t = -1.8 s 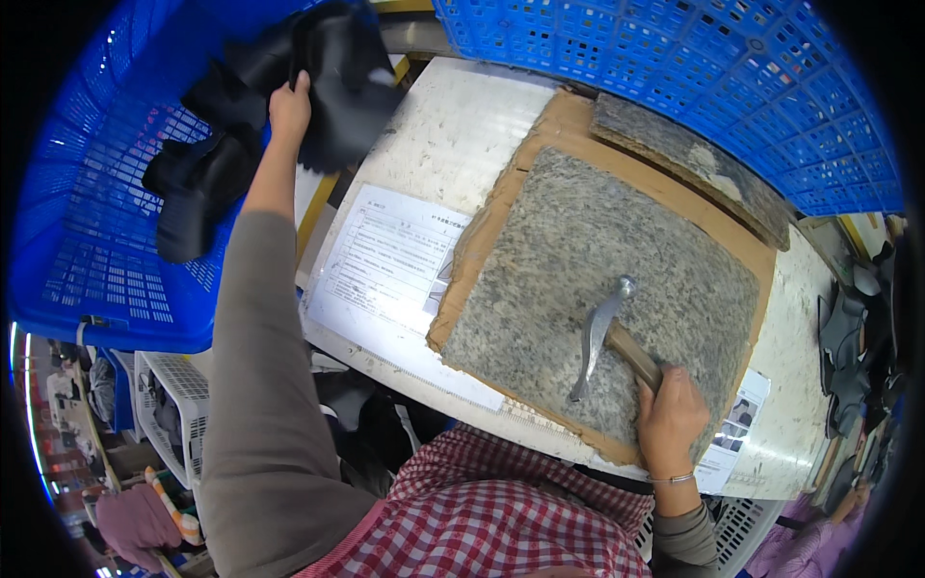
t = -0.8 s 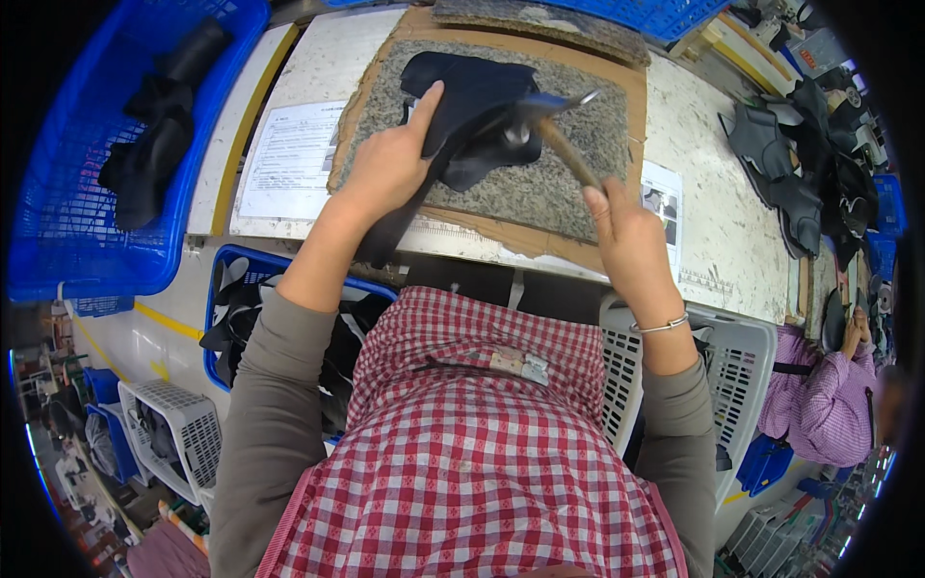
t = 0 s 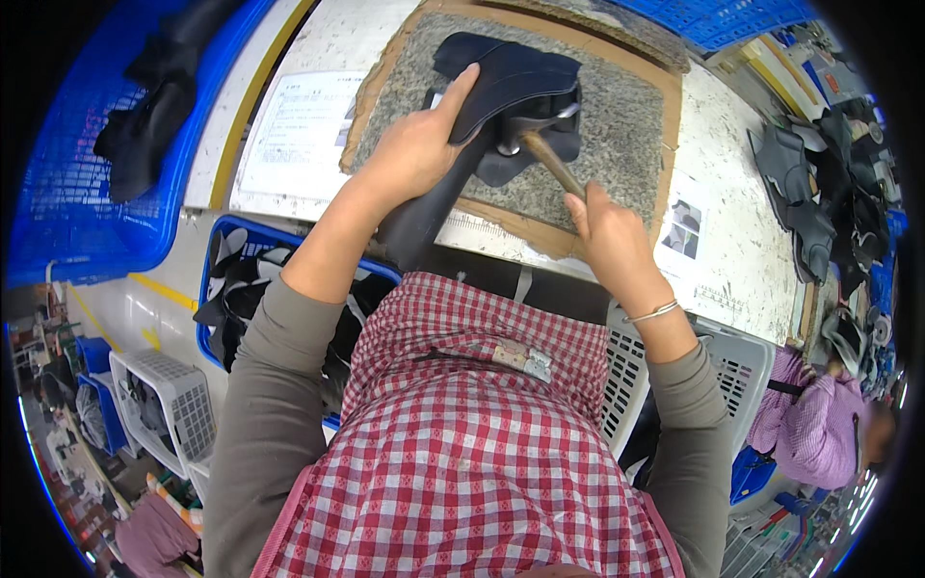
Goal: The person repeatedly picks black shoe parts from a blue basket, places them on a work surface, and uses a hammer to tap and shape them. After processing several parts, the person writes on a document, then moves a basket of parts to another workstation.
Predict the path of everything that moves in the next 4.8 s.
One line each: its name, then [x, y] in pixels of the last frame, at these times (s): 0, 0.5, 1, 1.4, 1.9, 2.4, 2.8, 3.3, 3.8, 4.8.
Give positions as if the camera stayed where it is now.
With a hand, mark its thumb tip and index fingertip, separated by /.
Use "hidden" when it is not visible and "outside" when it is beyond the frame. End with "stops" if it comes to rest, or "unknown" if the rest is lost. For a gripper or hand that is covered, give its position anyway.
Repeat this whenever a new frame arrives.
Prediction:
wooden-handled cobbler's hammer: [549, 159] [567, 145] [602, 208] [624, 162] [654, 156] [612, 230] [561, 175] [518, 128] [494, 154] [579, 83]
black leather shoe upper: [484, 116] [488, 102] [660, 178] [663, 126] [645, 137] [311, 170] [257, 360] [274, 358] [274, 358] hidden
black leather shoe upper: [159, 116] [159, 116] [159, 116] [159, 116] [159, 116] [159, 116] [159, 116] [159, 116] [168, 118] [431, 140]
left hand: [473, 127]/[471, 69] [512, 78]/[552, 36] [551, 132]/[616, 120] [589, 107]/[628, 101] [621, 104]/[629, 87] [228, 159]/[247, 106] [297, 390]/[284, 360] [166, 210]/[159, 201] [149, 132]/[136, 125] [461, 146]/[451, 141]
right hand: [574, 190]/[598, 195] [598, 221]/[619, 217] [614, 250]/[630, 256] [638, 204]/[654, 214] [664, 215]/[675, 221] [631, 270]/[638, 280] [573, 230]/[593, 237] [540, 161]/[551, 146] [529, 183]/[535, 160] [529, 170]/[544, 114]

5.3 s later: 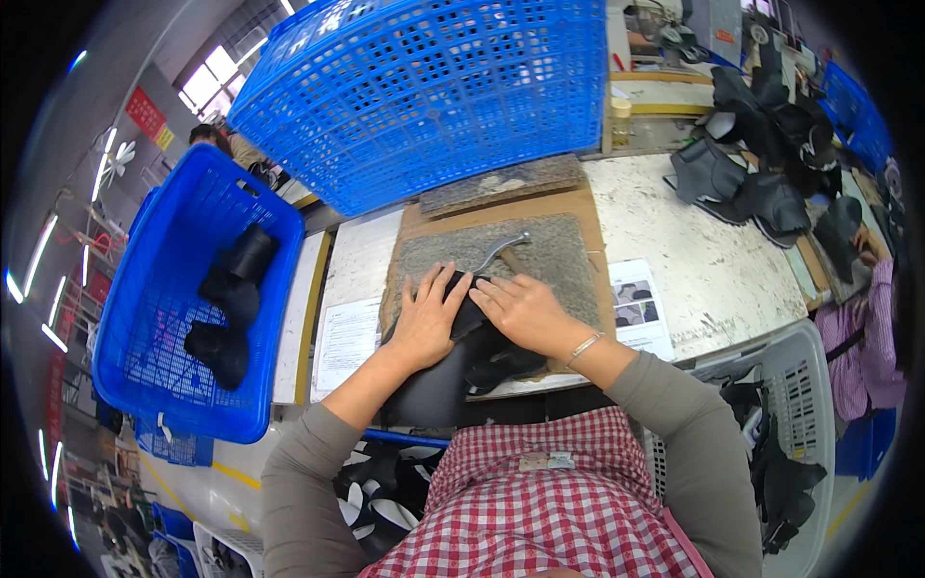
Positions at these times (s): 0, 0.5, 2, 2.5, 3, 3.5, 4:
wooden-handled cobbler's hammer: [502, 256] [502, 256] [502, 256] [502, 256] [502, 256] [502, 256] [539, 276]
black leather shoe upper: [451, 354] [473, 281] [473, 310] [475, 306] [492, 321] [488, 272] [471, 279]
left hand: [461, 327]/[465, 272] [474, 256]/[507, 229] [520, 295]/[527, 284] [518, 293]/[524, 285] [477, 308]/[493, 258] [467, 284]/[499, 248] [446, 302]/[445, 262]
right hand: [496, 308]/[483, 290] [546, 266]/[528, 239] [547, 295]/[534, 271] [540, 296]/[535, 277] [543, 306]/[537, 295] [475, 342]/[484, 305] [547, 299]/[546, 274]

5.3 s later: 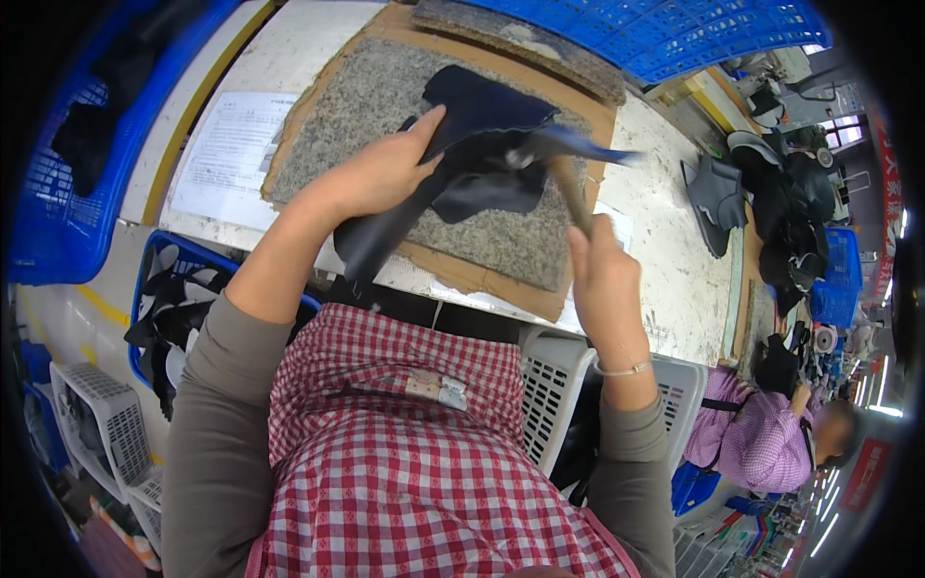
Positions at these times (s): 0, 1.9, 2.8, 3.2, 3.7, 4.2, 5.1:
wooden-handled cobbler's hammer: [567, 182] [586, 236] [513, 163] [545, 152] [518, 188] [537, 177] [527, 227]
black leather shoe upper: [455, 152] [570, 90] [524, 125] [517, 125] [524, 127] [516, 128] [136, 258]
left hand: [442, 155]/[442, 108] [475, 65]/[535, 58] [529, 85]/[545, 66] [520, 92]/[543, 72] [512, 96]/[551, 71] [500, 101]/[529, 74] [117, 281]/[112, 228]
right hand: [555, 231]/[574, 232] [577, 267]/[589, 275] [524, 201]/[542, 192] [547, 194]/[567, 202] [524, 227]/[545, 222] [532, 223]/[553, 222] [548, 252]/[559, 262]

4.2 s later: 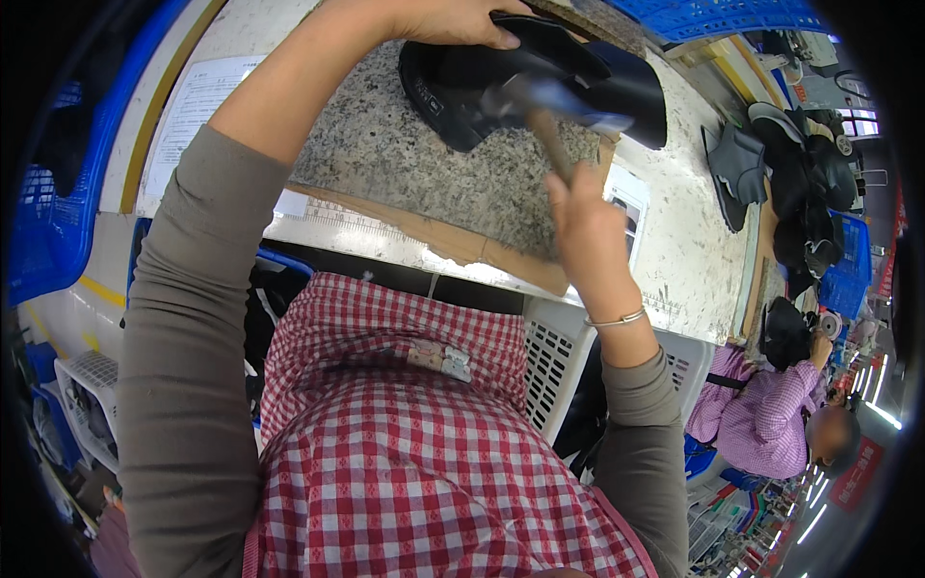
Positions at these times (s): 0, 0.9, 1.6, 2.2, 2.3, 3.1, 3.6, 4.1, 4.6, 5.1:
wooden-handled cobbler's hammer: [549, 137] [549, 185] [483, 115] [468, 118] [470, 123] [456, 98] [451, 101] [455, 112] [454, 104] [532, 187]
black leather shoe upper: [523, 79] [105, 264] [178, 318] [178, 318] hidden hidden hidden hidden hidden hidden
black leather shoe upper: [58, 147] [58, 147] [58, 147] [67, 147] [65, 151] [67, 149] [69, 150] [69, 149] [84, 138] [152, 55]
left hand: [505, 49]/[539, 21] [100, 280]/[86, 231] [151, 265]/[152, 258] [76, 154]/[67, 179] [69, 155]/[61, 189] [71, 165]/[64, 178] [72, 156]/[68, 171] [71, 166]/[67, 182] [81, 147]/[76, 163] [119, 56]/[124, 53]
right hand: [541, 186]/[565, 186] [558, 218]/[570, 229] [521, 145]/[532, 127] [504, 160]/[513, 134] [502, 168]/[510, 138] [477, 162]/[492, 136] [481, 167]/[493, 136] [489, 171]/[497, 139] [475, 164]/[489, 139] [409, 174]/[433, 120]

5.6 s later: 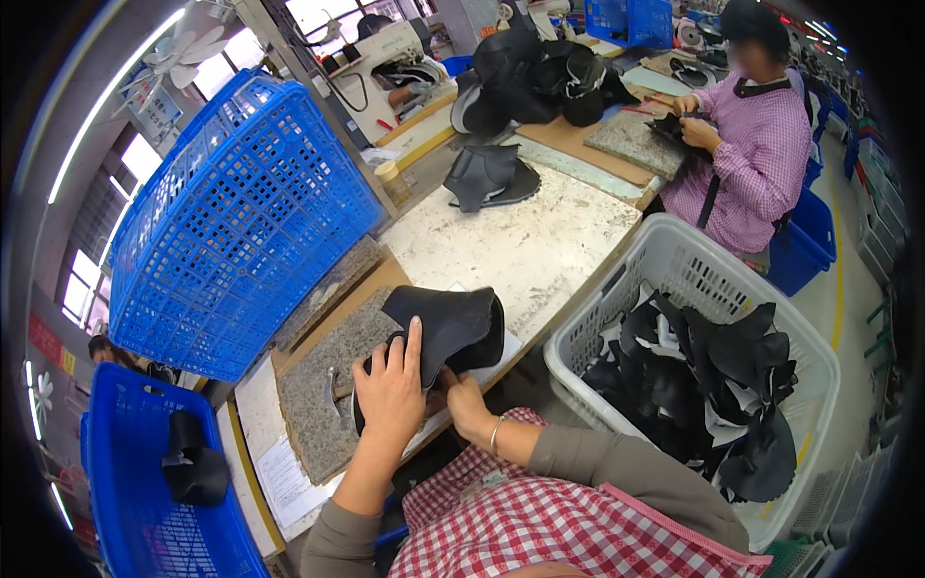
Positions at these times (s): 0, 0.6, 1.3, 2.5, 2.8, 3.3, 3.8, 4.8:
wooden-handled cobbler's hammer: [344, 397] [351, 381] [397, 339] [371, 370] [375, 378] [394, 364] [380, 363] [397, 374]
black leather shoe upper: [441, 335] [281, 374] [338, 375] [340, 383] [334, 378] [333, 361] [332, 360] [309, 407]
left hand: [414, 373]/[413, 319] [281, 429]/[255, 377] [334, 417]/[322, 365] [351, 379]/[329, 354] [349, 378]/[327, 353] [356, 385]/[346, 342] [334, 368]/[332, 345] [300, 436]/[297, 398]
right hand: [438, 363]/[425, 377] [374, 413]/[358, 390] [449, 349]/[440, 332] [418, 370]/[426, 357] [417, 378]/[423, 362] [437, 370]/[449, 357] [426, 369]/[440, 357] [434, 374]/[444, 364]

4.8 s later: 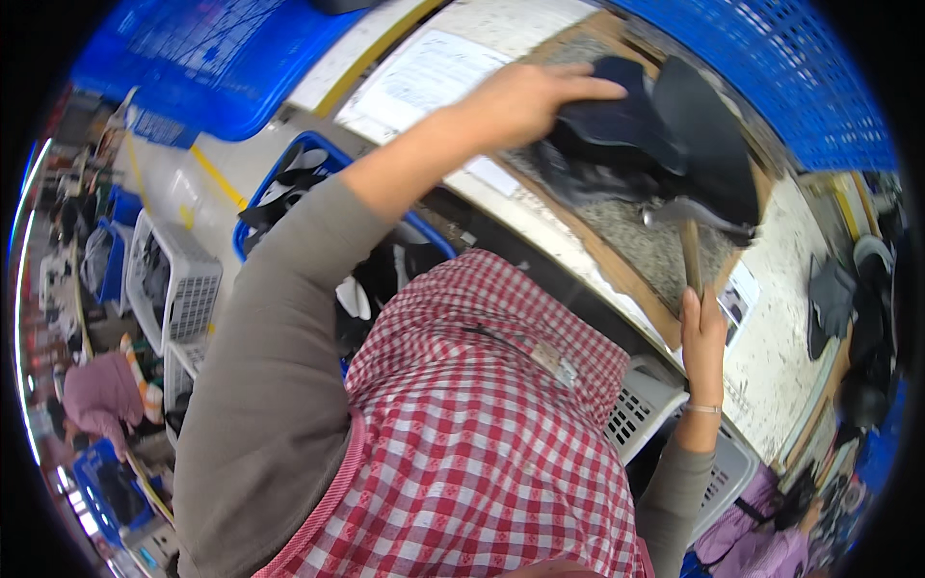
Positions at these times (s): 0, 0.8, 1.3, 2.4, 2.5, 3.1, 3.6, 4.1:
wooden-handled cobbler's hammer: [691, 253] [615, 168] [603, 144] [585, 149] [558, 191] [684, 233] [662, 226] [684, 203]
black leather shoe upper: [650, 144] [311, 284] [330, 293] stops
black leather shoe upper: outside outside outside outside [631, 62] [651, 148] [669, 155] [631, 140]
left hand: [546, 100]/[619, 92] [344, 268]/[341, 257] outside outside [608, 22]/[664, 22] [601, 178]/[639, 124] [619, 137]/[680, 125] [620, 129]/[608, 117]
right hand: [684, 290]/[691, 295] [635, 204]/[652, 196] [622, 173]/[636, 157] [600, 188]/[618, 175] [582, 229]/[599, 217] [681, 287]/[689, 292] [656, 269]/[674, 266] [691, 233]/[704, 246]

